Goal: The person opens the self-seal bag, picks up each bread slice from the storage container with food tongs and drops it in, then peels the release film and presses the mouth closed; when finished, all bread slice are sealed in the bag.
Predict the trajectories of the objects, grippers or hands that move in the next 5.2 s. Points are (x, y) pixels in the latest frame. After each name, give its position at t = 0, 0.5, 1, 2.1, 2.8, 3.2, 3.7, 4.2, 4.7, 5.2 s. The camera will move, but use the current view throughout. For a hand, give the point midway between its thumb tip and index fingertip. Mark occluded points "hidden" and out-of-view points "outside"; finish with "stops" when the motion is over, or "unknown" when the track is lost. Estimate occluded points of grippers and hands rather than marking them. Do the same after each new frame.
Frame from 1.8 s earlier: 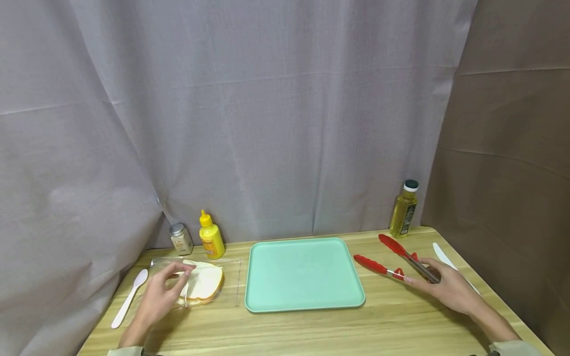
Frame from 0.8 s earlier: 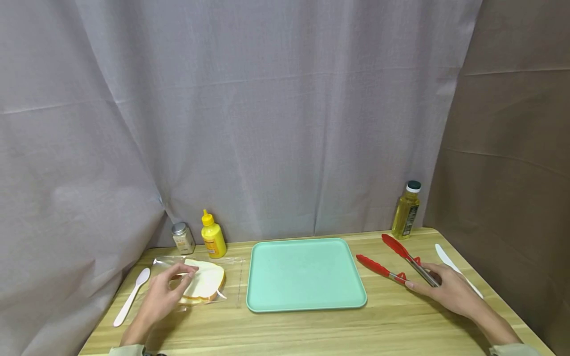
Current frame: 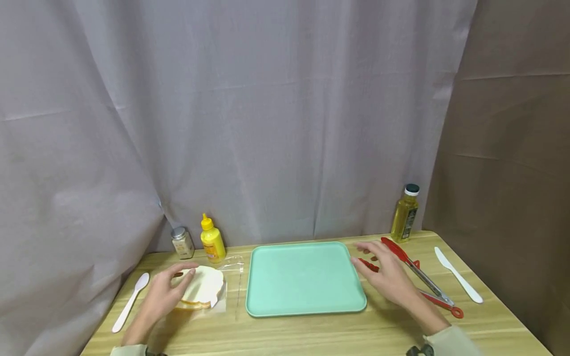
left hand: (209, 267) (243, 253) (247, 261) (243, 263) (244, 262) (243, 261) stops
right hand: (360, 251) (288, 260) (251, 265) (242, 262) (245, 264) (246, 262) stops

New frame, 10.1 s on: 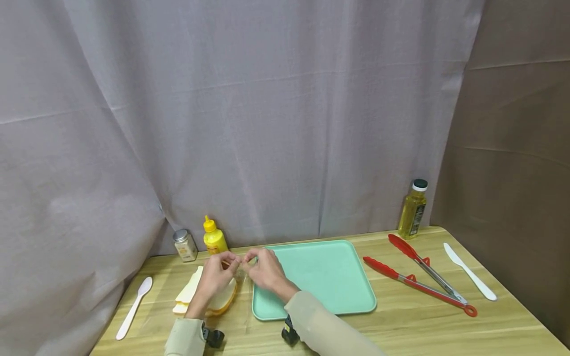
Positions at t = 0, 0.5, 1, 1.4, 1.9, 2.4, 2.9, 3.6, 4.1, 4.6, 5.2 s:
thin clear release film strip: hidden hidden (243, 268) (243, 267) (248, 273) (253, 288) (261, 299) (278, 319) (302, 326) (330, 332) (342, 331)
right hand: (253, 263) (253, 262) (256, 263) (255, 264) (260, 273) (269, 286) (282, 300) (309, 316) (333, 325) (365, 328) (374, 317)

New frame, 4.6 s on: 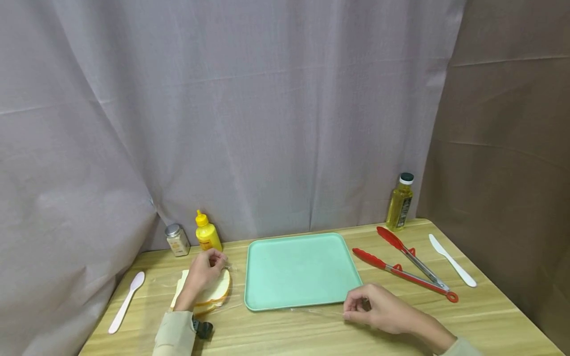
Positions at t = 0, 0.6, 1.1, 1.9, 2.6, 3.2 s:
clear self-seal bag with bread slices: (200, 290) (200, 290) (201, 288) (203, 287) (218, 282) (280, 258)
left hand: (235, 258) (236, 250) (237, 250) (236, 250) (216, 227) (251, 214)
right hand: (353, 315) (362, 305) (271, 318) (240, 303) (273, 264) (334, 227)

